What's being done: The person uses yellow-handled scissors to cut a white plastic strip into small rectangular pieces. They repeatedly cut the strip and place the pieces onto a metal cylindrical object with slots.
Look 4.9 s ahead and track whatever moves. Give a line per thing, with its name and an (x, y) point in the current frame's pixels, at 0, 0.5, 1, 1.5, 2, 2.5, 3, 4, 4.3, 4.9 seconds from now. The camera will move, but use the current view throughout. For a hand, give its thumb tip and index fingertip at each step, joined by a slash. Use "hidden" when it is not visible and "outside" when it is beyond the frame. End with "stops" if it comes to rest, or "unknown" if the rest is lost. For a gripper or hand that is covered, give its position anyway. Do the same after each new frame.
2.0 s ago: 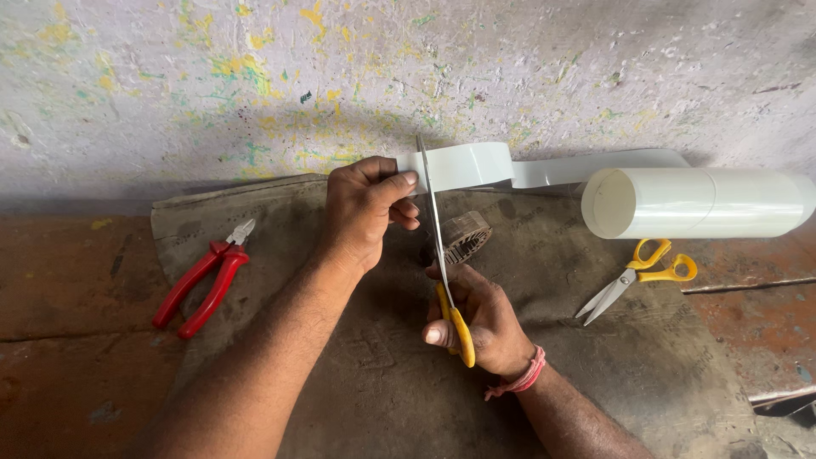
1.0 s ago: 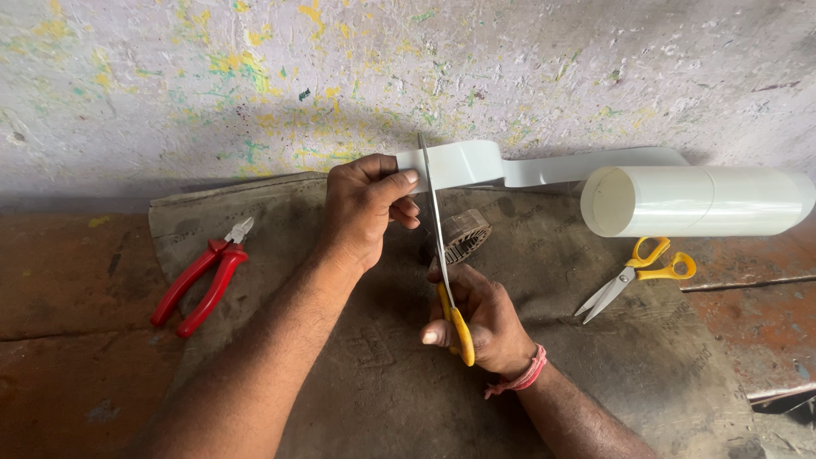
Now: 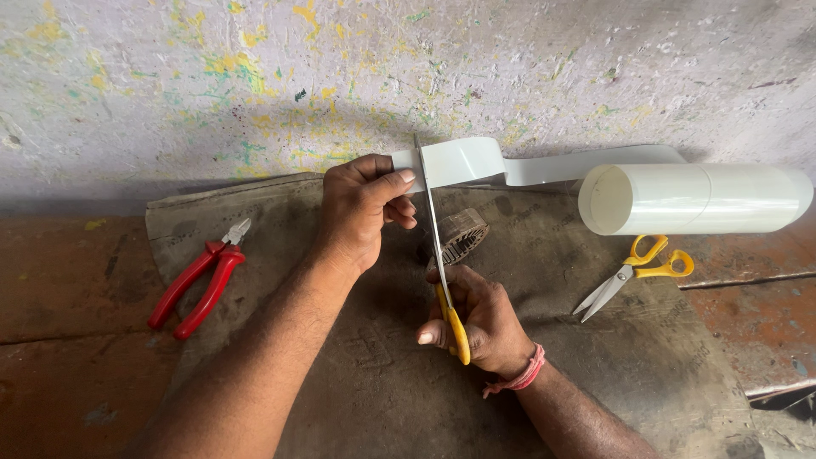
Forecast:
large yellow-handled scissors: (440, 265) (477, 262) (564, 273) (531, 264) stops
small white plastic piece: hidden (403, 167) (437, 197) (450, 219) (473, 245) (477, 263) (474, 253) stops
left hand: (407, 175)/(410, 176) (401, 171)/(396, 180) (434, 199)/(437, 194) (439, 220)/(441, 210) (466, 234)/(457, 227) (471, 244)/(451, 193) (461, 237)/(448, 202) (467, 244)/(457, 204) stops
right hand: (420, 338)/(425, 279) (444, 321)/(465, 255) (531, 318)/(581, 294) (543, 316)/(546, 296) (462, 254)/(466, 221) (477, 269)/(481, 253) (479, 262)/(479, 249) (470, 263)/(474, 249) (464, 261)/(481, 259) (468, 268)/(474, 260)

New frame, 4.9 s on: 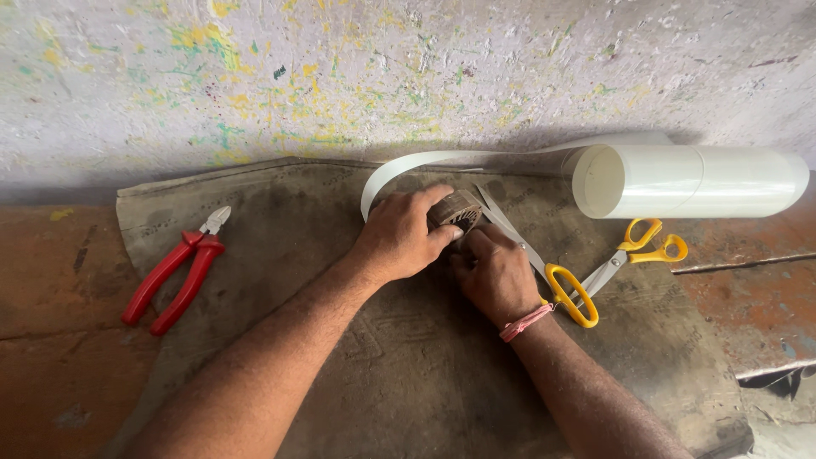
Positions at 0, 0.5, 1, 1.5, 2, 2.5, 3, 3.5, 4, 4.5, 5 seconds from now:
large yellow-handled scissors: (528, 250) (528, 250) (528, 250) (528, 250) (528, 250) (528, 250) (528, 250) (516, 249) (564, 278) (449, 252) (434, 256)
small white plastic piece: (460, 242) (459, 240) (459, 242) (458, 243) (468, 240) (479, 235) (492, 230) (436, 190) (420, 179) (409, 164) (398, 156)
slotted metal cylinder: (456, 214) (455, 214) (455, 215) (452, 221) (454, 221) (453, 222) (443, 231) stops
left hand: (457, 231)/(446, 189) (456, 231)/(446, 188) (456, 235)/(447, 193) (452, 211)/(439, 204) (455, 215)/(431, 225) (456, 216)/(425, 232) (476, 248)/(463, 219) (433, 195)/(429, 180) (422, 183)/(427, 159) (411, 168)/(408, 146) (402, 161)/(399, 141)
right hand: (458, 257)/(464, 249) (461, 257)/(465, 250) (459, 252)/(464, 243) (458, 256)/(466, 253) (458, 254)/(461, 250) (458, 256)/(467, 259) (495, 249)/(490, 251) (526, 304)/(541, 279) (572, 295)/(572, 246) (467, 330)/(440, 257) (439, 345)/(428, 263)

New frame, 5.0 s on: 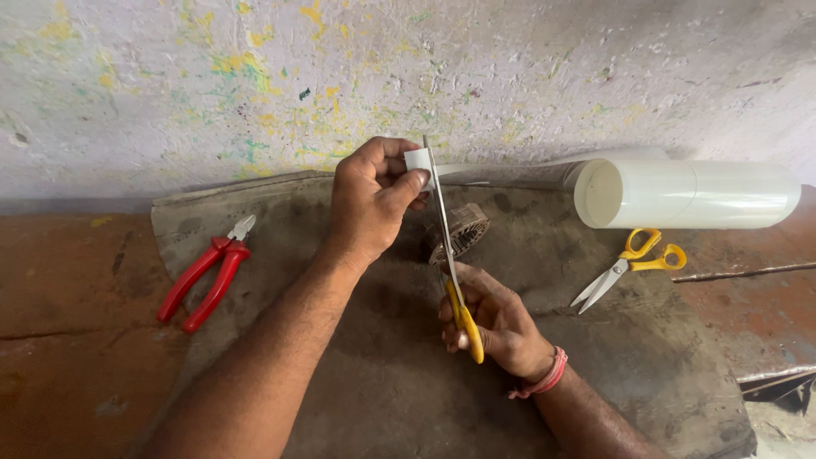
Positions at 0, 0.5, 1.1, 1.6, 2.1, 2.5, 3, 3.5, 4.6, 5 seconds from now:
large yellow-handled scissors: (450, 258) (451, 259) (452, 260) (451, 260) (453, 261) (453, 259) (562, 251) (559, 264) stops
small white plastic piece: (418, 167) (421, 167) (422, 168) (420, 166) (419, 168) (420, 170) (450, 207) (474, 240) (470, 249) (465, 253)
left hand: (421, 171)/(418, 153) (422, 171)/(420, 153) (425, 173)/(422, 156) (423, 171)/(420, 154) (424, 172)/(421, 154) (425, 173)/(424, 156) (441, 205)/(444, 181) (463, 232)/(459, 226) (462, 236)/(444, 200) (462, 241)/(445, 205)
right hand: (455, 340)/(444, 266) (456, 338)/(444, 266) (457, 342)/(443, 267) (455, 341)/(442, 269) (453, 339)/(446, 272) (459, 334)/(450, 272) (551, 291)/(566, 289) (470, 269)/(489, 224) (473, 260)/(478, 245) (471, 261)/(472, 248)

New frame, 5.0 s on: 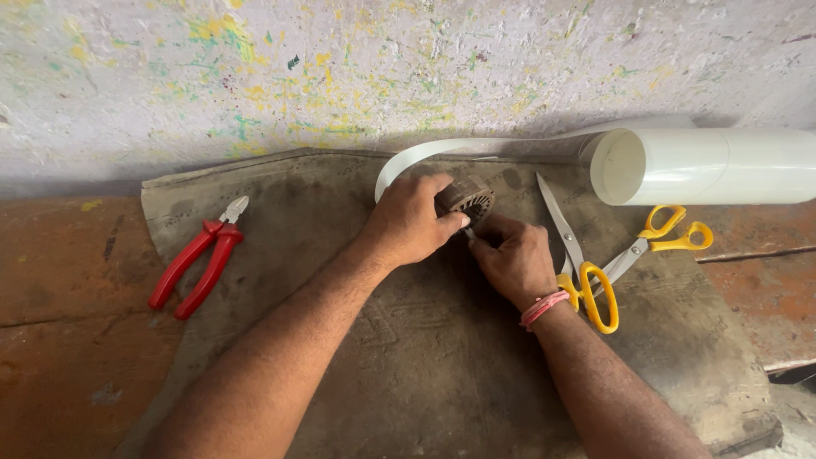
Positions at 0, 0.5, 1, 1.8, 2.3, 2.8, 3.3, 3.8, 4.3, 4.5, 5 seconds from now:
small white plastic piece: (469, 233) (471, 236) (471, 238) (470, 239) (469, 238) (470, 238) (470, 237) (469, 239) (472, 242) (472, 244) (516, 209)
left hand: (465, 221)/(447, 182) (465, 225)/(450, 182) (468, 227)/(452, 185) (472, 204)/(460, 198) (472, 204)/(455, 192) (472, 204)/(444, 188) (472, 204)/(453, 185) (471, 206)/(452, 194) (476, 206)/(455, 200) (474, 207)/(453, 202) (449, 166)/(425, 155)
right hand: (475, 242)/(476, 228) (473, 246)/(471, 232) (459, 243)/(473, 226) (473, 245)/(498, 238) (477, 245)/(501, 237) (475, 244)/(495, 236) (481, 243)/(482, 231) (478, 247)/(474, 234) (479, 249)/(476, 235) (477, 249)/(476, 239) (531, 215)/(534, 217)

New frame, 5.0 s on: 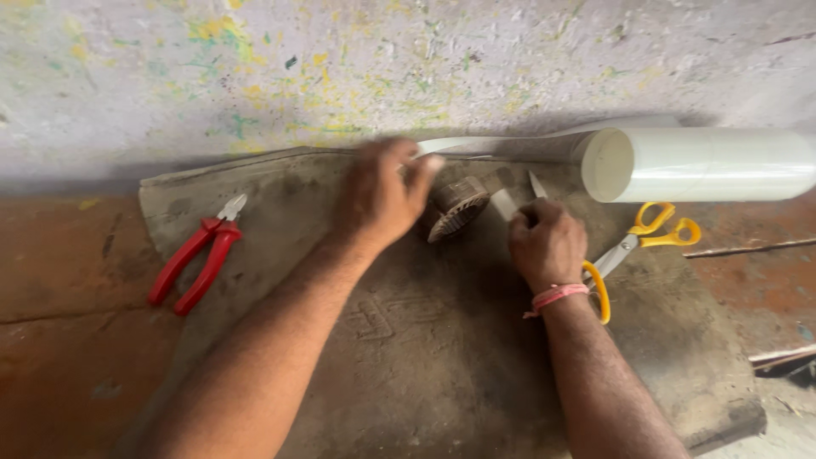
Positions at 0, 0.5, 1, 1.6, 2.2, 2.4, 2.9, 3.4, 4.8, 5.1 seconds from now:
large yellow-handled scissors: (562, 237) (557, 236) (560, 237) (508, 253) (461, 250) (458, 249) (455, 251) (456, 252) (450, 259) (451, 259)
long white plastic strip: (516, 144) (490, 132) (501, 113) (492, 107) (524, 99) (524, 97) (513, 108) (511, 108) (511, 123) (512, 125)
left hand: (440, 163)/(417, 153) (381, 180)/(370, 179) (377, 141)/(380, 122) (371, 134)/(369, 114) (414, 145)/(413, 134) (414, 147)/(414, 135) (412, 149)/(412, 136) (412, 149)/(413, 137) (403, 147)/(399, 143) (404, 147)/(400, 143)
right hand: (521, 211)/(524, 213) (543, 265)/(567, 254) (554, 283)/(573, 253) (549, 331)/(517, 274) (477, 315)/(464, 242) (473, 319)/(462, 245) (471, 318)/(461, 245) (473, 319)/(462, 248) (468, 327)/(455, 256) (468, 326)/(456, 255)

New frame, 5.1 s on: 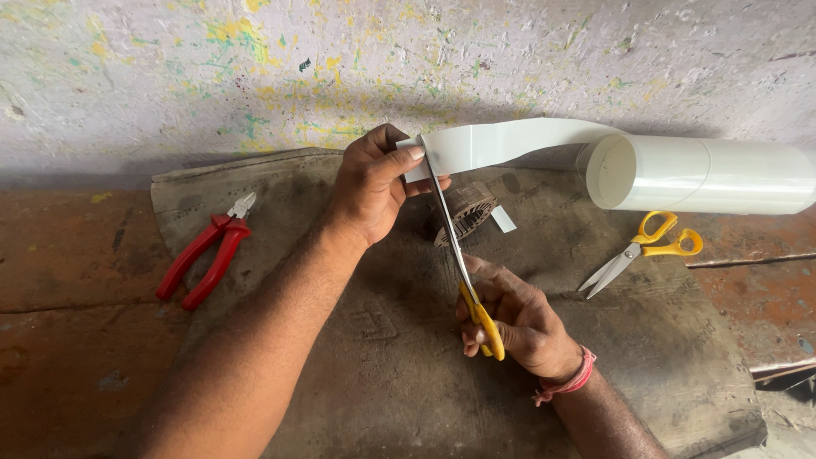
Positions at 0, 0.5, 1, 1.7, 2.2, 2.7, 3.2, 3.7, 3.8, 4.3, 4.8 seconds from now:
large yellow-handled scissors: (460, 264) (465, 263) (502, 241) (719, 149) (621, 178) (555, 198) (540, 194) (587, 191) (601, 190) (509, 228) (505, 233)
long white plastic strip: (528, 134) (531, 143) (521, 181) (581, 164) (581, 202) (625, 255) (647, 250) (647, 247) (638, 225) (599, 192) (641, 171)
small white plastic piece: hidden (414, 160) (434, 170) (392, 220) (370, 234) (378, 239) (468, 336) stops
left hand: (416, 151)/(412, 147) (418, 152)/(410, 148) (444, 174)/(440, 162) (405, 213)/(405, 210) (388, 220)/(388, 231) (401, 239)/(363, 232) (490, 263)/(440, 270) (448, 158)/(439, 171) (443, 120)/(440, 131) (442, 100)/(439, 93) (442, 96)/(437, 92)
right hand: (475, 331)/(463, 260) (480, 329)/(470, 257) (493, 319)/(495, 241) outside (727, 172)/(786, 162) (522, 246)/(562, 204) (510, 246)/(551, 201) (533, 232)/(580, 192) (531, 247)/(577, 196) (514, 298)/(506, 233) (515, 302)/(501, 236)

